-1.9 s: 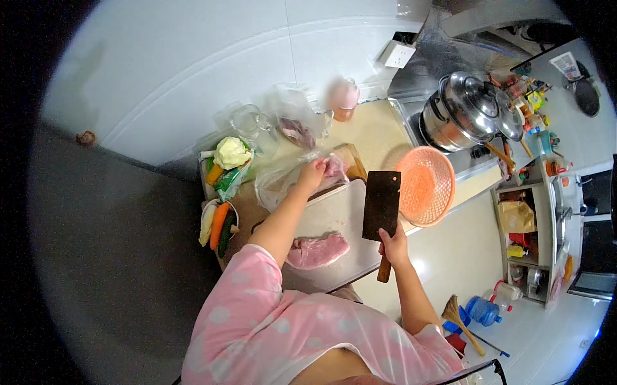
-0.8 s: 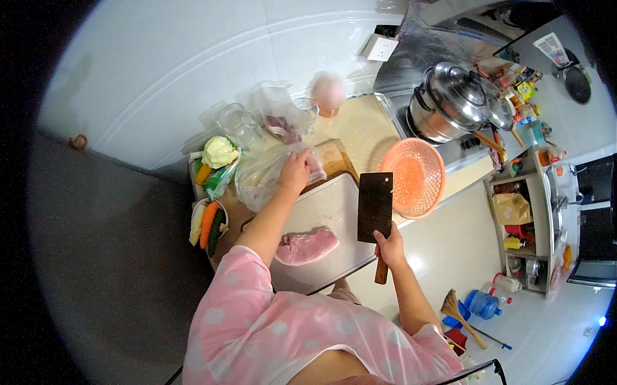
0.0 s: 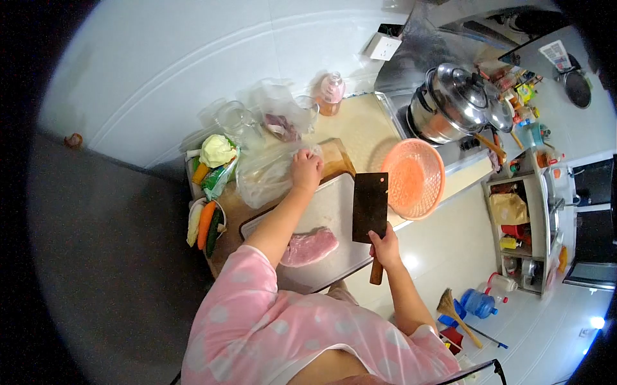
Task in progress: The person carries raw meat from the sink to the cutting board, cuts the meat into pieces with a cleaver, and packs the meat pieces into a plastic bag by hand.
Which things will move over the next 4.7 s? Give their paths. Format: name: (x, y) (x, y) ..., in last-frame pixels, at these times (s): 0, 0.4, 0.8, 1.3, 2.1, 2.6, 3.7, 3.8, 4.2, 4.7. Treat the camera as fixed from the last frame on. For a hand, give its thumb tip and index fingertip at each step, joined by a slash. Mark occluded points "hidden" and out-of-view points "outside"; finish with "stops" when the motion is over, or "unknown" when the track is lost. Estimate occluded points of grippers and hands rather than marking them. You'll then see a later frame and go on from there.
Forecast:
cleaver with wooden handle: (370, 214) (370, 215) (372, 220) (380, 228) (370, 223) (364, 229) (345, 235) (345, 234) (338, 233) (325, 214)
clear plastic bag: (270, 174) (288, 166) (292, 166) (293, 165) (287, 167) stops
fatty chunk of raw pork: (311, 164) (325, 170) (330, 168) (329, 169) (313, 164) stops
left hand: (321, 164)/(317, 162) (314, 165)/(309, 164) (330, 172)/(331, 164) (327, 178)/(328, 163) (310, 201)/(315, 181) (320, 253)/(321, 230) (332, 244)/(332, 233) stops
right hand: (371, 233)/(377, 223) (370, 233)/(376, 229) (372, 237)/(377, 232) (379, 246)/(383, 238) (374, 239)/(376, 234) (371, 245)/(374, 238) (368, 263)/(368, 255) (367, 264)/(367, 256) (361, 261)/(361, 252) (347, 241)/(345, 227)

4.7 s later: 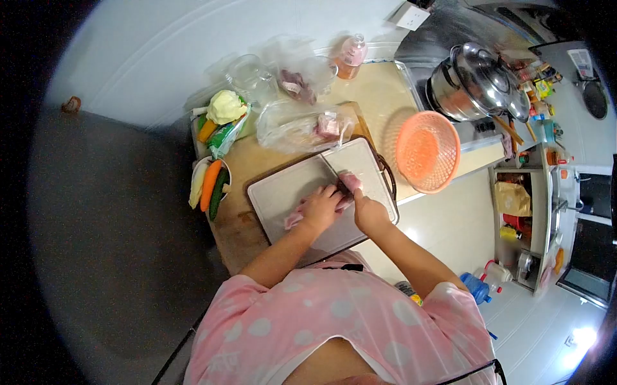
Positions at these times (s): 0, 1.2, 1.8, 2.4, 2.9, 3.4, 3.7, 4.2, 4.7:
cleaver with wooden handle: (339, 177) (353, 191) (351, 189) (367, 183) (341, 185) (392, 186) (403, 196) (384, 177) (373, 171)
pink chunk of raw pork: (351, 181) (351, 181) (351, 181) (351, 181) (351, 181) (360, 182) (365, 180) (309, 124) (301, 145)
left hand: (339, 210)/(340, 197) (341, 208)/(343, 195) (341, 207)/(344, 195) (337, 215)/(342, 202) (336, 220)/(342, 208) (350, 194)/(356, 176) (361, 190)/(372, 175) (317, 134)/(308, 121) (300, 155)/(301, 143)
right hand: (360, 208)/(359, 193) (373, 216)/(373, 209) (369, 218)/(369, 209) (373, 204)/(381, 194) (361, 211)/(360, 202) (392, 203)/(396, 195) (401, 212)/(403, 208) (384, 194)/(388, 188) (374, 189)/(377, 183)

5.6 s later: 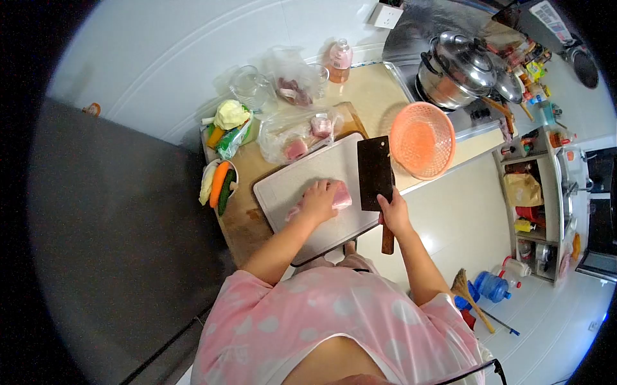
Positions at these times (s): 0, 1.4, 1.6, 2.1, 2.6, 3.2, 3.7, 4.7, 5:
cleaver with wooden handle: (376, 180) (342, 187) (334, 174) (344, 185) (347, 193) (344, 191) (341, 188) (337, 182) (330, 174)
left hand: (335, 210)/(336, 183) (337, 203)/(333, 183) (336, 203)/(332, 185) (338, 207)/(336, 191) (338, 206)/(336, 188) (337, 206)/(335, 190) (337, 205)/(334, 188) (335, 206)/(330, 189) (333, 211)/(330, 197)
right hand: (380, 195)/(382, 190) (361, 219)/(361, 210) (352, 204)/(352, 195) (363, 212)/(360, 197) (364, 219)/(365, 210) (361, 218)/(360, 208) (359, 215)/(360, 207) (356, 205)/(356, 197) (346, 197)/(347, 187)

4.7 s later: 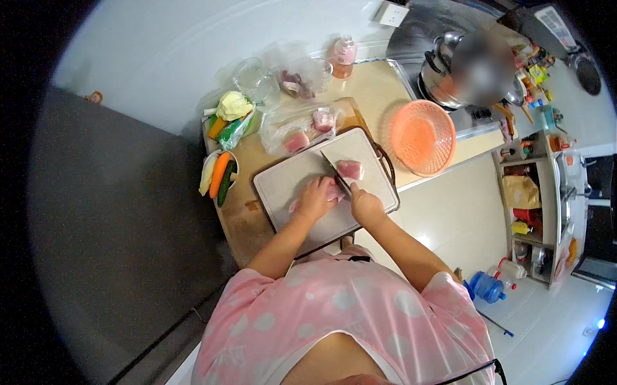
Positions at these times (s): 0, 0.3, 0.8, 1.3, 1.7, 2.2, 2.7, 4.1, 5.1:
cleaver with wooden handle: (337, 175) (330, 167) (360, 168) (339, 189) (334, 187) (327, 179) (329, 184) (349, 180) (325, 173)
long slab of raw pork: (319, 195) (318, 201) (329, 183) (323, 189) (323, 187) (318, 188) stops
right hand: (356, 199)/(356, 191) (346, 191)/(347, 181) (367, 183)/(373, 178) (357, 216)/(361, 206) (350, 217)/(354, 209) (344, 206)/(345, 198) (347, 210)/(349, 197) (352, 195)/(360, 191) (342, 199)/(344, 186)

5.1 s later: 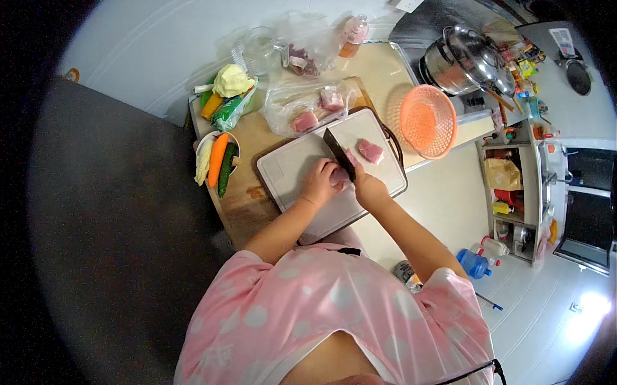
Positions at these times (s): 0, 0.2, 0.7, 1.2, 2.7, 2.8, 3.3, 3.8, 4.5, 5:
cleaver with wooden handle: (340, 155) (351, 172) (349, 171) (361, 165) (354, 172) (355, 177) (349, 182) (345, 189) (369, 174) (372, 176)
long slab of raw pork: (335, 175) (334, 174) (335, 174) (335, 180) (329, 183) (329, 181) (327, 184) (329, 184) (333, 183) (313, 169)
left hand: (341, 182)/(336, 167) (341, 181)/(337, 167) (340, 181)/(336, 168) (338, 185)/(334, 173) (334, 188)/(329, 175) (337, 186)/(330, 172) (331, 196)/(325, 181) (330, 196)/(324, 185) (328, 198)/(325, 186) (297, 165)/(312, 159)
right hand: (359, 181)/(360, 168) (372, 203)/(371, 188) (368, 196)/(368, 186) (373, 180)/(378, 170) (371, 192)/(376, 182) (371, 197)/(376, 187) (373, 206)/(375, 199) (371, 211)/(370, 203) (384, 197)/(389, 190) (386, 199)/(390, 191)

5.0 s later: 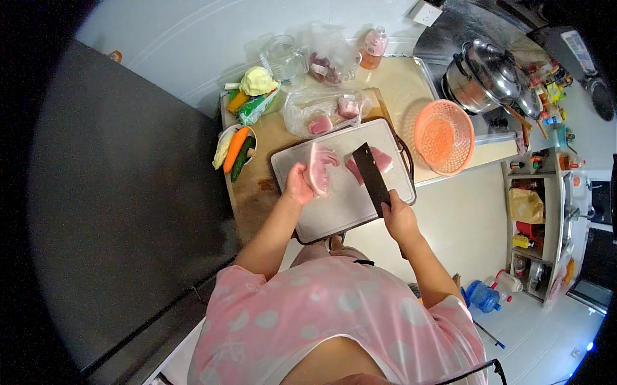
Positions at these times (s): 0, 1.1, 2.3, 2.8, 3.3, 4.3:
cleaver with wooden handle: (373, 181) (350, 186) (339, 176) (341, 180) (338, 178) (348, 159)
long slab of raw pork: (319, 168) (327, 174) stops
left hand: (305, 163)/(320, 159) (331, 191)/(331, 179) (331, 189)/(329, 176) (331, 193)/(330, 180) (333, 194)/(331, 180) (333, 196)/(329, 185)
right hand: (384, 205)/(390, 198) (372, 209)/(374, 203) (369, 195)/(369, 188) (371, 200)/(368, 192) (369, 198)/(364, 189) (363, 180)/(365, 166)

